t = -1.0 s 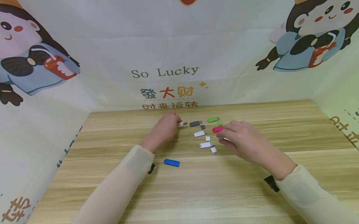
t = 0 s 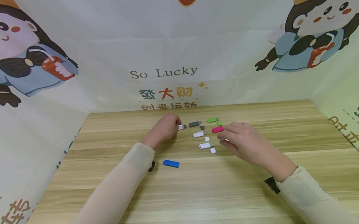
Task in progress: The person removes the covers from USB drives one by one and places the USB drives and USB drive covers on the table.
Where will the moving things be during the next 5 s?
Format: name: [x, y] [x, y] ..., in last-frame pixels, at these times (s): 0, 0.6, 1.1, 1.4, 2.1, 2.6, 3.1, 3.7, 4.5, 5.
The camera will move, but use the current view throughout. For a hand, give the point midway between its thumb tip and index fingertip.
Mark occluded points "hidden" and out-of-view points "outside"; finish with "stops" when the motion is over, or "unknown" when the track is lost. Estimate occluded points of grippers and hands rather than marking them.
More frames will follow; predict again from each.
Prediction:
left hand: [176, 125] [175, 125] [173, 124] [170, 124] [166, 132] [161, 140] [158, 142] [157, 142] [159, 143] [163, 144]
right hand: [213, 139] [212, 139] [207, 137] [200, 134] [188, 129] [183, 127] [181, 129] [181, 129] [181, 126] [187, 126]

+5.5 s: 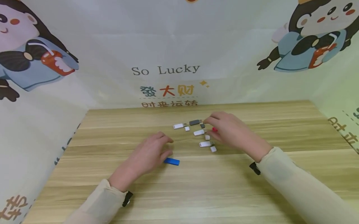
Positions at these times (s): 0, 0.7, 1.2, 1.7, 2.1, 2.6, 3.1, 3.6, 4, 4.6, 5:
blue USB drive: [171, 161] [171, 161] [171, 161] [173, 155] [177, 147] [188, 136] [195, 128] [198, 123] [200, 122] stops
blue USB cover: [177, 162] [177, 162] [176, 163] [178, 156] [182, 147] [193, 136] [201, 128] [204, 122] [206, 122] stops
left hand: [169, 145] [171, 155] [169, 159] [170, 154] [174, 146] [183, 136] [191, 127] [193, 123] [195, 121] stops
right hand: [199, 127] [210, 136] [213, 140] [210, 138] [207, 136] [201, 129] [197, 124] stops

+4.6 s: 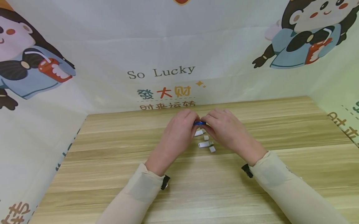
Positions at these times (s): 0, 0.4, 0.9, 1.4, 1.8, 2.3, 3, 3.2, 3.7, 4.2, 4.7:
blue USB drive: [198, 123] [199, 123] [200, 124] [200, 124] [198, 124] [193, 125] [185, 126] [183, 127] [181, 130] [180, 134] [183, 137]
blue USB cover: [204, 123] [204, 123] [205, 123] [205, 123] [205, 124] [204, 125] [207, 126] [209, 126] [213, 131] [217, 134] [217, 136]
left hand: [193, 123] [194, 122] [195, 123] [195, 123] [194, 124] [189, 125] [181, 126] [180, 127] [177, 130] [178, 134] [180, 136]
right hand: [195, 124] [195, 123] [196, 124] [196, 124] [195, 125] [195, 126] [198, 127] [200, 128] [205, 132] [207, 135] [209, 137]

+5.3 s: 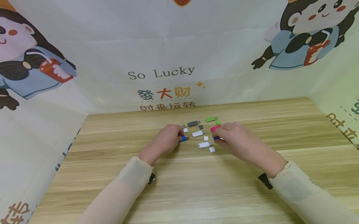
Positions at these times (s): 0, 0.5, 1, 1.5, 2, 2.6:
blue USB cover: [216, 138] [213, 139] [208, 140] [200, 139] [193, 141] [188, 144]
left hand: [179, 136] [178, 136] [177, 135] [172, 134] [165, 136] [158, 139]
right hand: [208, 139] [205, 140] [201, 141] [194, 140] [188, 142] [183, 143]

